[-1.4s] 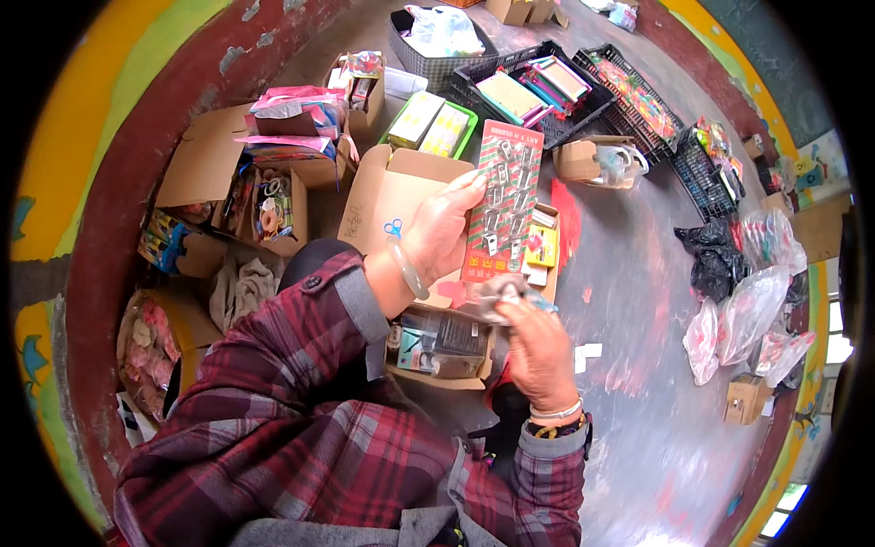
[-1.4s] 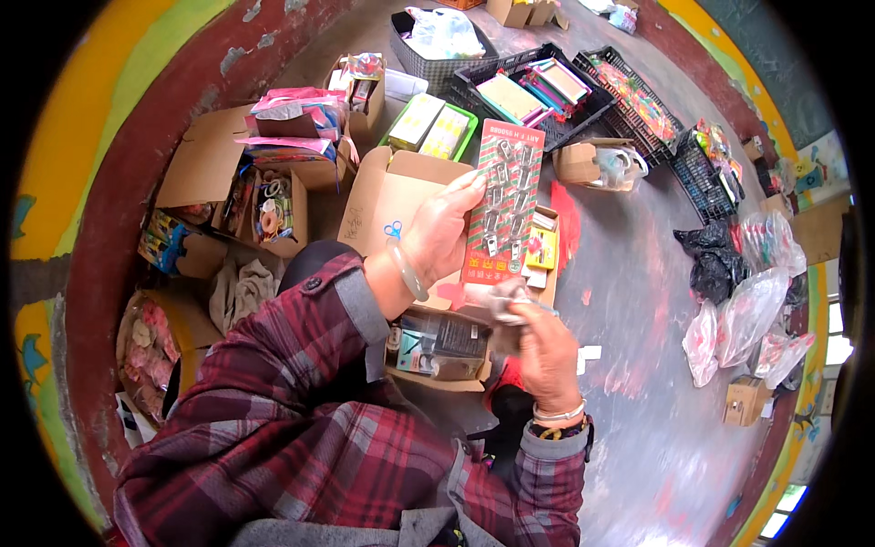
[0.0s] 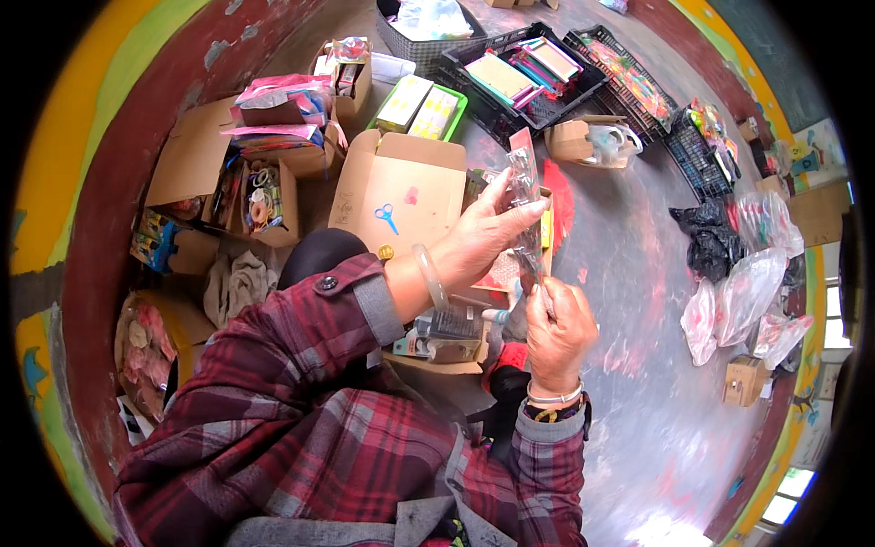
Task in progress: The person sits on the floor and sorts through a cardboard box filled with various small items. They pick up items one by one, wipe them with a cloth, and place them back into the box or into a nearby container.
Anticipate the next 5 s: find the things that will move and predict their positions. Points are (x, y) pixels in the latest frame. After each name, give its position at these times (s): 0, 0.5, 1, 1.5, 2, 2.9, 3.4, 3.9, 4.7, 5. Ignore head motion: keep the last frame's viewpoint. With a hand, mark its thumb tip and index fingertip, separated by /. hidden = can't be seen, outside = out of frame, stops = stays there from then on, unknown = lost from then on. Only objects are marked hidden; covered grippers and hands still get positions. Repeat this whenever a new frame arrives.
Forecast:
red card of nail clippers: (525, 212) (509, 214) (538, 242) (512, 306) (459, 255) (443, 326) (450, 347) (448, 346) (440, 347) (440, 347)
beige cloth with blue stripe: (536, 304) (571, 308) (496, 247) (580, 235) (609, 328) (612, 343) (591, 341) (608, 344) (609, 363) (602, 373)
left hand: (538, 204)/(539, 181) (511, 180)/(538, 187) (510, 211)/(553, 242) (528, 258)/(548, 273) (479, 235)/(493, 225) (440, 340)/(468, 317) (439, 362)/(465, 337) (434, 360)/(458, 337) (512, 236)/(500, 229) (525, 228)/(510, 211)
right hand: (540, 290)/(545, 280) (639, 296)/(624, 273) (481, 303)/(474, 261) (567, 276)/(578, 239) (650, 319)/(652, 298) (656, 331)/(658, 310) (647, 329)/(650, 307) (659, 341)/(658, 319) (636, 380)/(649, 360) (644, 372)/(628, 360)

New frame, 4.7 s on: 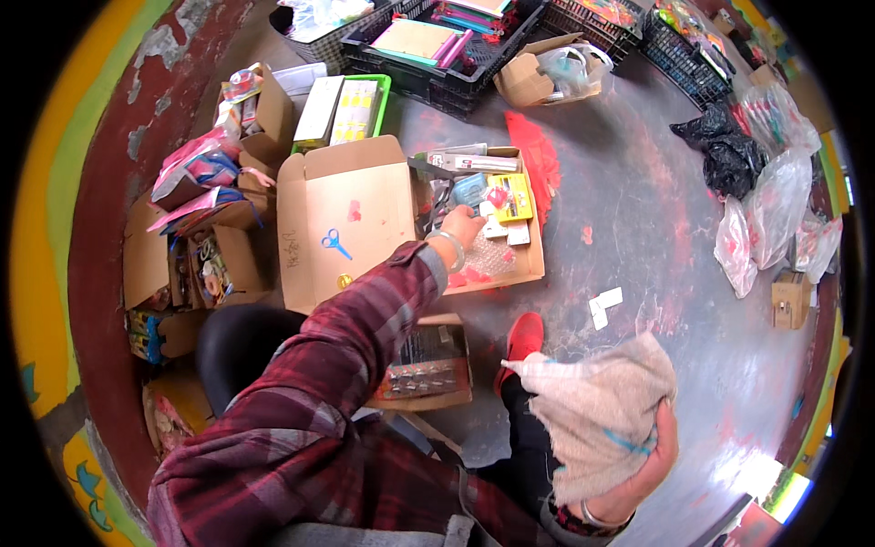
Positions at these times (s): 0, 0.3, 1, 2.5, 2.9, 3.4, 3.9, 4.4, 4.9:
beige cloth with blue stripe: (602, 410) (603, 407) (578, 394) (523, 374) (521, 368) (431, 326) (499, 399) (546, 387) (597, 390)
small red item in clear wrapper: (498, 196) (499, 197) (497, 241) (412, 432) (433, 343) (424, 374) (412, 411) (422, 306) (360, 360)
left hand: (484, 219)/(470, 213) (502, 202)/(480, 187) (484, 221)/(498, 210) (399, 371)/(404, 400) (438, 349)/(452, 326) (449, 365)/(470, 332) (413, 398)/(429, 384) (422, 312)/(419, 296) (365, 349)/(360, 344)
right hand: (641, 436)/(664, 396) (663, 400)/(641, 380) (648, 386)/(635, 342) (590, 356)/(585, 300) (591, 357)/(588, 295) (440, 387)/(415, 352) (547, 349)/(522, 322) (646, 374)/(643, 323) (675, 383)/(671, 337)

